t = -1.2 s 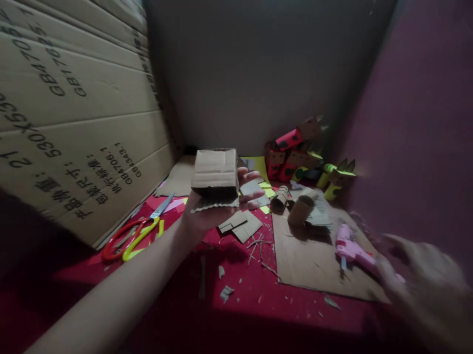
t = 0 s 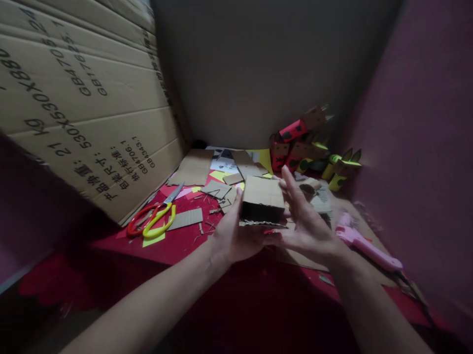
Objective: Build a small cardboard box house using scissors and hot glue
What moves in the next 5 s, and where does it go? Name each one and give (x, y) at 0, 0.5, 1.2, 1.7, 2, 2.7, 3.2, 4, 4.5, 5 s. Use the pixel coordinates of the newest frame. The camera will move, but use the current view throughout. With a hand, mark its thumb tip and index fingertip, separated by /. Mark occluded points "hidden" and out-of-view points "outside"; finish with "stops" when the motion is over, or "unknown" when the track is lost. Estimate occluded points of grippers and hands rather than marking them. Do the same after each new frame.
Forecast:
small cardboard box: (263, 201) (266, 210) (266, 217) (268, 219) (268, 218) (268, 220) (266, 221) (269, 206) (265, 191) (262, 196)
left hand: (243, 187)/(279, 196) (229, 191)/(248, 187) (251, 229)/(257, 199) (250, 226)/(262, 202) (248, 222)/(261, 202) (254, 224)/(265, 206) (254, 226)/(264, 216) (261, 192)/(266, 190) (263, 178)/(266, 180) (258, 190)/(264, 183)
right hand: (259, 240)/(283, 166) (268, 229)/(278, 182) (263, 228)/(275, 189) (268, 235)/(273, 202) (272, 235)/(278, 216) (280, 228)/(280, 220) (280, 225)/(278, 218) (283, 188)/(280, 190) (275, 178)/(271, 180) (273, 181)/(269, 182)

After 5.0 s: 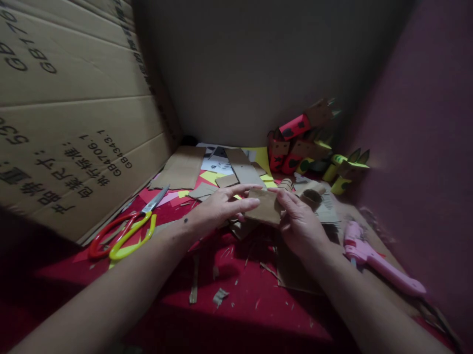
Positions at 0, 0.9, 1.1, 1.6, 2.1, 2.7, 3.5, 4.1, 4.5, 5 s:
left hand: (258, 201)/(264, 190) (257, 204)/(259, 185) (258, 203)/(262, 188) (257, 202)/(265, 197) (248, 187)/(261, 185) (257, 201)/(265, 196) (258, 200)/(267, 196) (259, 205)/(267, 190) (246, 185)/(256, 182) (217, 167)/(220, 171)
right hand: (277, 189)/(271, 189) (261, 214)/(265, 188) (258, 216)/(260, 192) (266, 208)/(264, 193) (276, 203)/(273, 198) (268, 212)/(271, 202) (272, 206)/(273, 201) (274, 210)/(278, 197) (278, 201)/(282, 198) (283, 195)/(266, 196)

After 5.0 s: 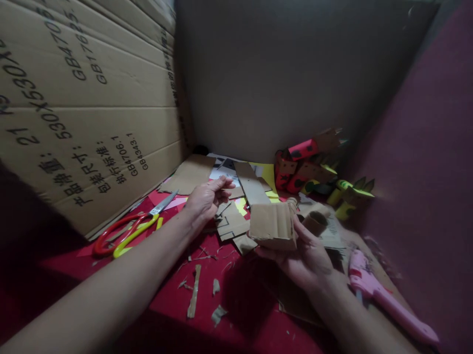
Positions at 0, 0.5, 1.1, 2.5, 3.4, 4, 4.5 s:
small cardboard box: (273, 226) (282, 230) (271, 228) (263, 219) (260, 229) (266, 221) (269, 220)
left hand: (229, 178)/(231, 182) (236, 176)/(237, 190) (240, 184)/(238, 188) (260, 219)/(261, 194) (231, 181)/(228, 180) (258, 227)/(268, 199) (253, 233)/(269, 201)
right hand: (291, 213)/(274, 212) (280, 218)/(260, 219) (289, 215)/(270, 218) (271, 225)/(280, 205) (273, 229)/(273, 211) (269, 230)/(278, 206) (266, 234)/(273, 210)

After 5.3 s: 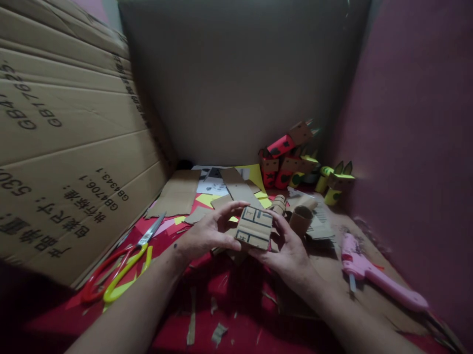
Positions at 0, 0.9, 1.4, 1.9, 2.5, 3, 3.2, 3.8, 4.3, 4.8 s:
small cardboard box: (254, 229) (252, 233) (253, 235) (245, 231) (249, 234) (253, 230) (255, 232) (260, 228) (254, 223) (233, 204)
right hand: (249, 252)/(262, 212) (249, 259)/(261, 212) (250, 257)/(261, 214) (253, 239)/(259, 212) (258, 234)/(255, 220) (268, 226)/(261, 224) (270, 223)/(260, 224) (270, 220)/(259, 218) (270, 219)/(262, 213) (267, 221)/(250, 228)

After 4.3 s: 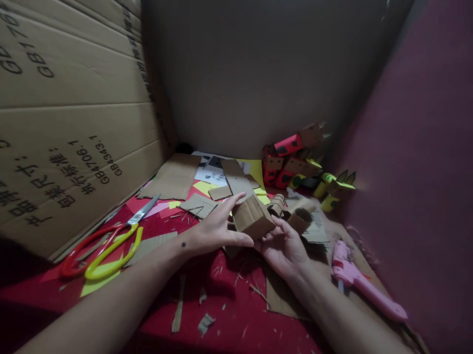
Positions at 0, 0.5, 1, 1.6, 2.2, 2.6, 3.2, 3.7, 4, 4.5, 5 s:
small cardboard box: (253, 217) (236, 195) (244, 207) (250, 217) (251, 216) (252, 218) (256, 221) (254, 218) (253, 219) (254, 227) (260, 232)
left hand: (254, 238)/(246, 193) (216, 183)/(235, 192) (232, 197)/(242, 197) (245, 212)/(249, 204) (243, 216)/(247, 196) (243, 236)/(251, 202) (238, 216)/(241, 198) (246, 241)/(252, 198) (245, 238)/(253, 195) (244, 230)/(247, 195) (227, 190)/(229, 204)
right hand: (269, 216)/(261, 209) (268, 217)/(248, 222) (268, 221)/(255, 219) (260, 222)/(256, 211) (256, 225)/(261, 204) (267, 224)/(263, 200) (260, 229)/(272, 201) (249, 243)/(264, 203) (248, 242)/(261, 203) (260, 231)/(263, 207) (277, 213)/(258, 213)

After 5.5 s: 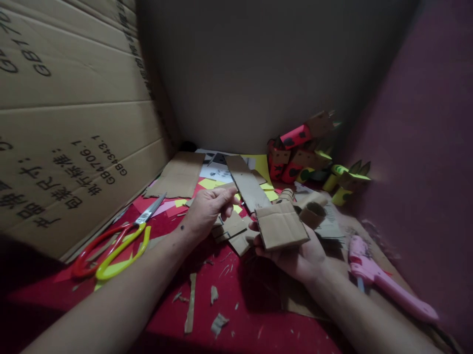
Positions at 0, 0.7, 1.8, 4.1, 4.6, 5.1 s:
small cardboard box: (280, 227) (276, 229) (267, 219) (275, 235) (277, 240) (270, 236)
red and yellow scissors: (124, 240) (124, 240) (124, 240) hidden (131, 201) (168, 230)
left hand: (239, 189)/(241, 205) (258, 224)/(263, 215) (260, 217)/(261, 205) unknown
right hand: (287, 207)/(260, 214) (286, 203)/(263, 212) (281, 207)/(260, 208) (301, 253)/(270, 206) (305, 260)/(268, 211) (293, 253)/(269, 202)

